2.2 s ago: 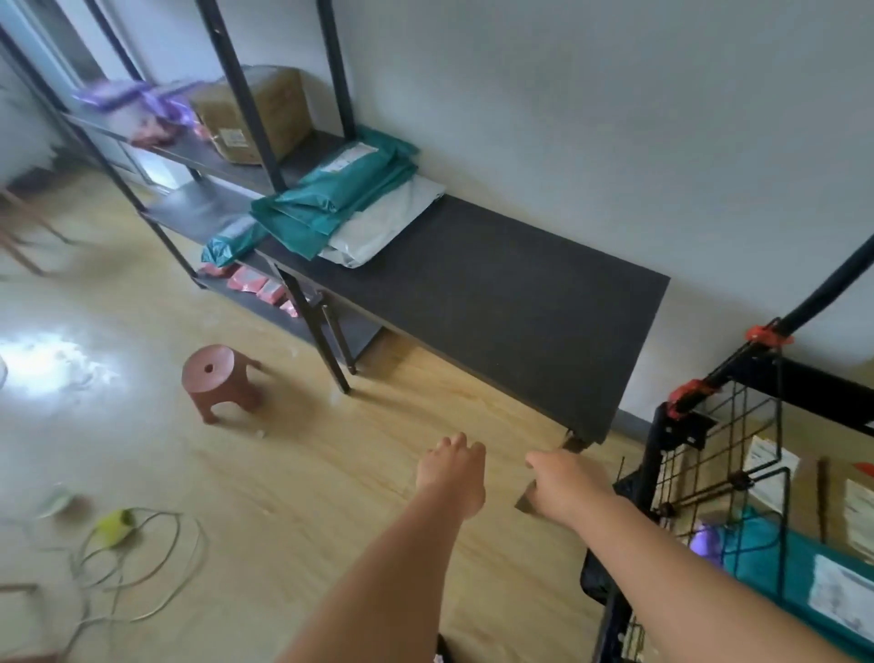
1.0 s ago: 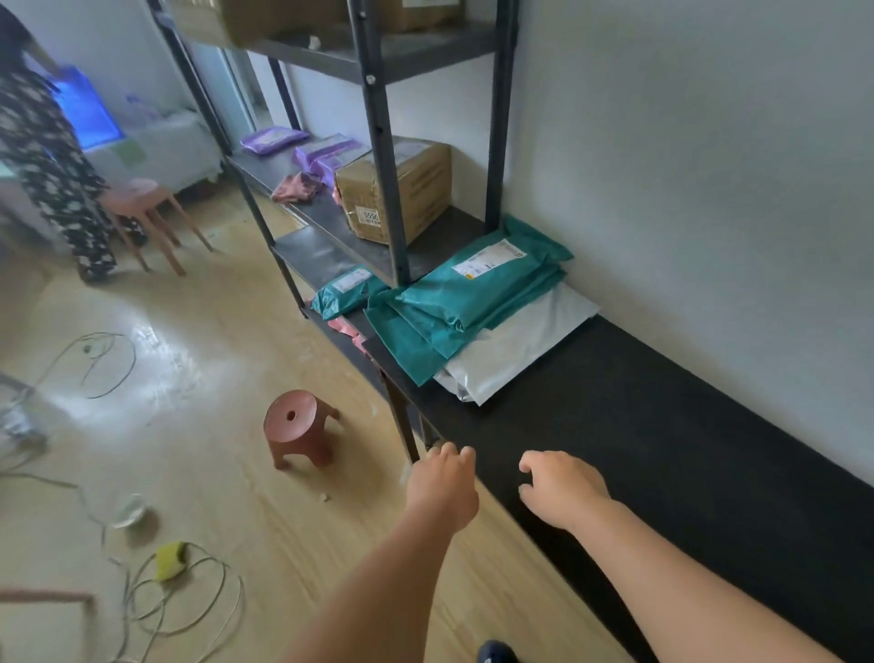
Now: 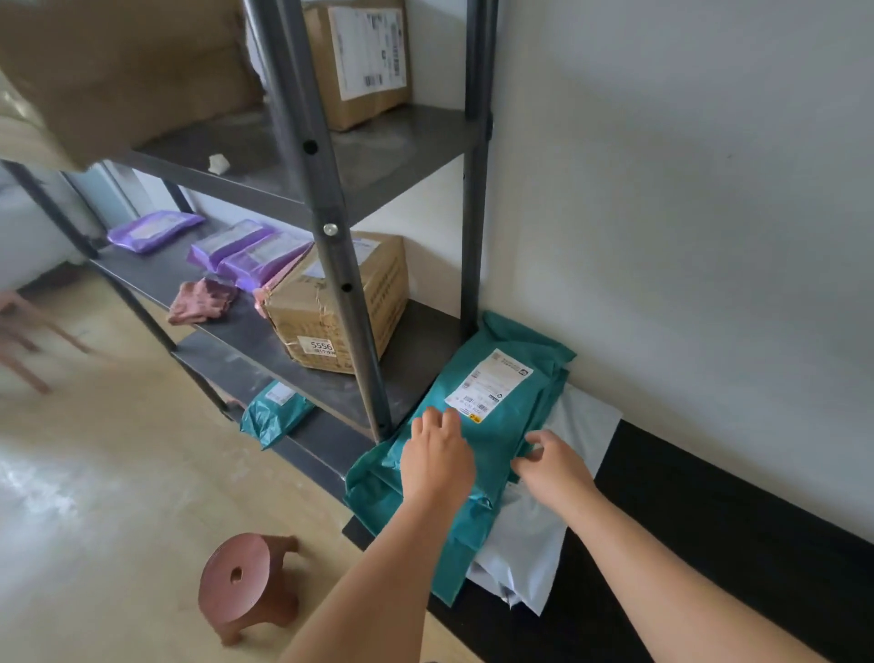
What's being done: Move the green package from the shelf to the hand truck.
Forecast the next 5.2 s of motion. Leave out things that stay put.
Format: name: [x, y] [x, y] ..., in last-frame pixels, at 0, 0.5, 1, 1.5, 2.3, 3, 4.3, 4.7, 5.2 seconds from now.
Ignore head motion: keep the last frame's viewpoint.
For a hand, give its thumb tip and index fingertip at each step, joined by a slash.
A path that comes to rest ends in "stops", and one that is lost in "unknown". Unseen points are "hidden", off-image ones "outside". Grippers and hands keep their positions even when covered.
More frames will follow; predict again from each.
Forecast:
green mailer with crumpled top: [485, 403] [486, 405] [491, 408] [500, 413] [618, 489] outside outside outside outside
left hand: [453, 435]/[454, 417] [469, 417]/[455, 397] [462, 420]/[457, 403] [466, 422]/[447, 395] [600, 463]/[579, 449] outside unknown
right hand: [513, 456]/[522, 436] [503, 425]/[512, 421] [480, 405]/[493, 411] [494, 429]/[504, 423] [634, 516]/[631, 492] outside unknown

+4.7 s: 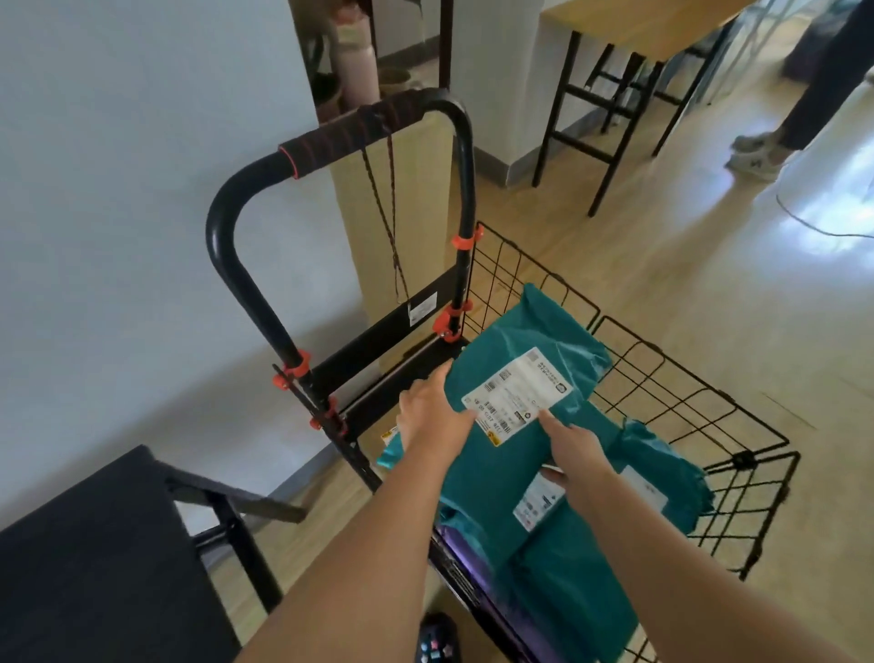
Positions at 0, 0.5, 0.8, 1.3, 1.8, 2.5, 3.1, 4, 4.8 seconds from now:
green mailer with crumpled top: [503, 414] [483, 396] [487, 403] [485, 396] [475, 404] stops
left hand: [474, 404]/[443, 356] [489, 429]/[449, 375] [496, 446]/[469, 391] [492, 448]/[463, 397] [468, 458]/[434, 410] outside/[228, 646] outside unknown
right hand: [538, 412]/[536, 424] [510, 425]/[514, 440] [503, 427]/[505, 424] [509, 421]/[504, 422] [493, 426]/[485, 431] [320, 621]/[288, 588] outside outside outside

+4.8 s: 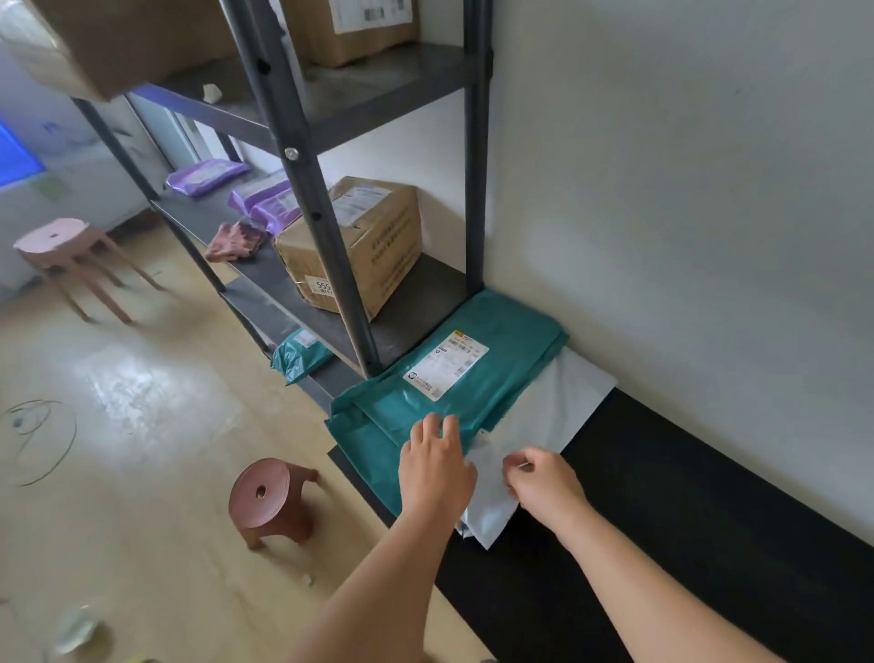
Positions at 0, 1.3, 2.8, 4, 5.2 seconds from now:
green mailer with white label: [462, 372] [494, 361] outside hidden hidden
left hand: [466, 453]/[454, 411] [452, 379]/[441, 384] outside unknown
right hand: [509, 464]/[503, 461] [483, 342]/[472, 367] outside unknown

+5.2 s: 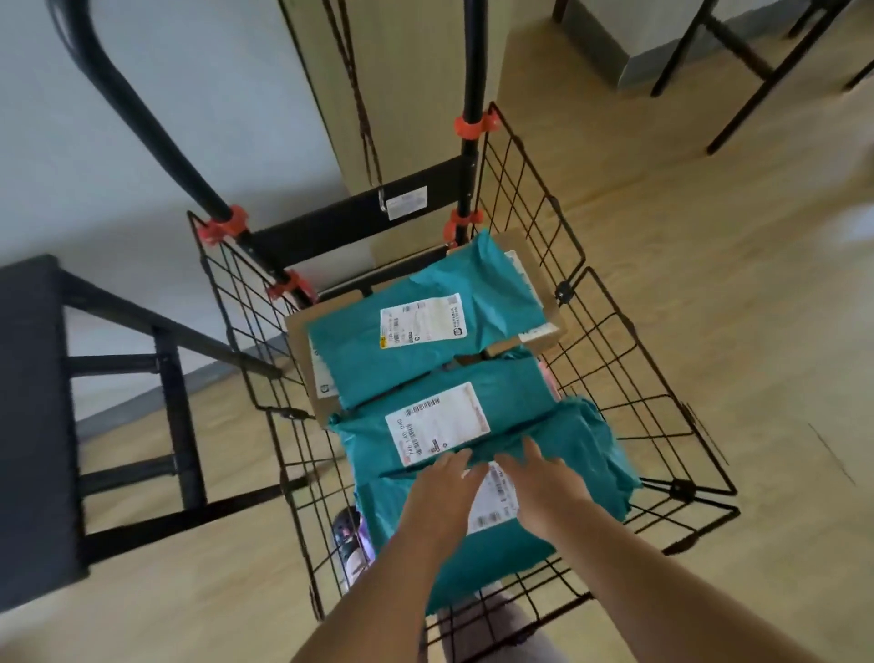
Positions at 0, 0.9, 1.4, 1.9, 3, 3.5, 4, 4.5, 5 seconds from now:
left hand: [448, 510]/[482, 453] [441, 522]/[463, 456] [391, 493]/[405, 451] [228, 537]/[233, 472] outside outside outside outside outside
right hand: [534, 502]/[494, 448] [531, 499]/[497, 456] [471, 472]/[447, 445] [306, 483]/[303, 465] outside outside outside outside outside

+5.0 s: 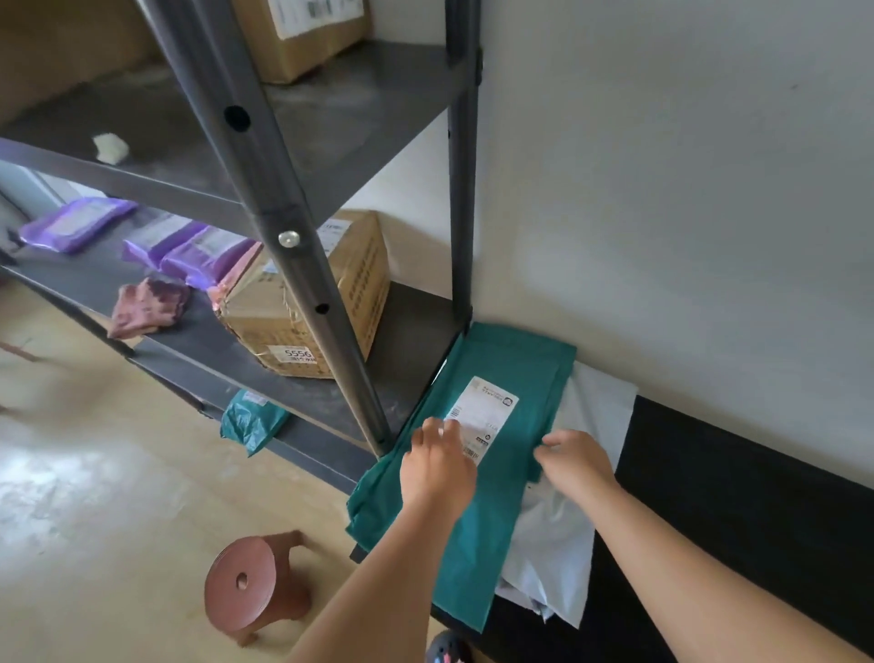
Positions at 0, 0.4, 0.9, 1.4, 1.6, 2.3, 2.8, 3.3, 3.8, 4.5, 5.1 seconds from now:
long flat green mailer: [485, 458] [480, 460] [482, 464] [551, 487] [610, 524] outside outside outside outside outside outside
left hand: [461, 449]/[453, 420] [465, 443]/[446, 419] [464, 441]/[450, 413] [516, 420]/[492, 390] [579, 450]/[546, 420] outside outside unknown
right hand: [544, 452]/[547, 454] [509, 433]/[513, 435] [506, 439]/[509, 432] [592, 468]/[590, 449] [663, 511]/[660, 488] outside outside unknown

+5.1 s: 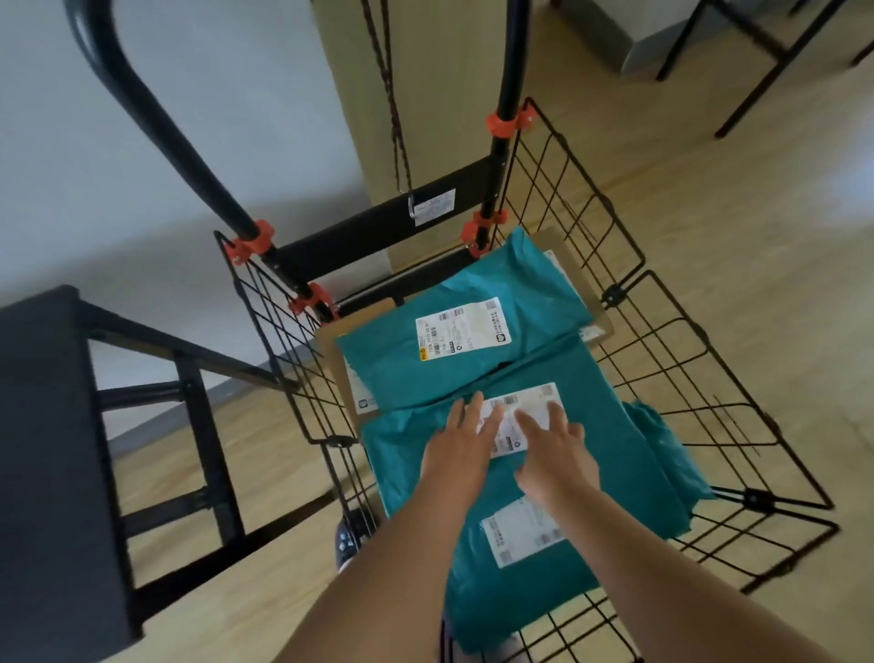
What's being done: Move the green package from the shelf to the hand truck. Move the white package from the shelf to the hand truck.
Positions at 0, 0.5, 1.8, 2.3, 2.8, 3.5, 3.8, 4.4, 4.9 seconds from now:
long flat green mailer: [508, 427] [476, 400] [476, 400] hidden hidden hidden hidden hidden hidden
left hand: [465, 459]/[498, 395] [426, 469]/[433, 408] outside outside outside outside outside outside outside
right hand: [531, 466]/[519, 401] [490, 446]/[486, 409] outside outside outside outside outside outside outside

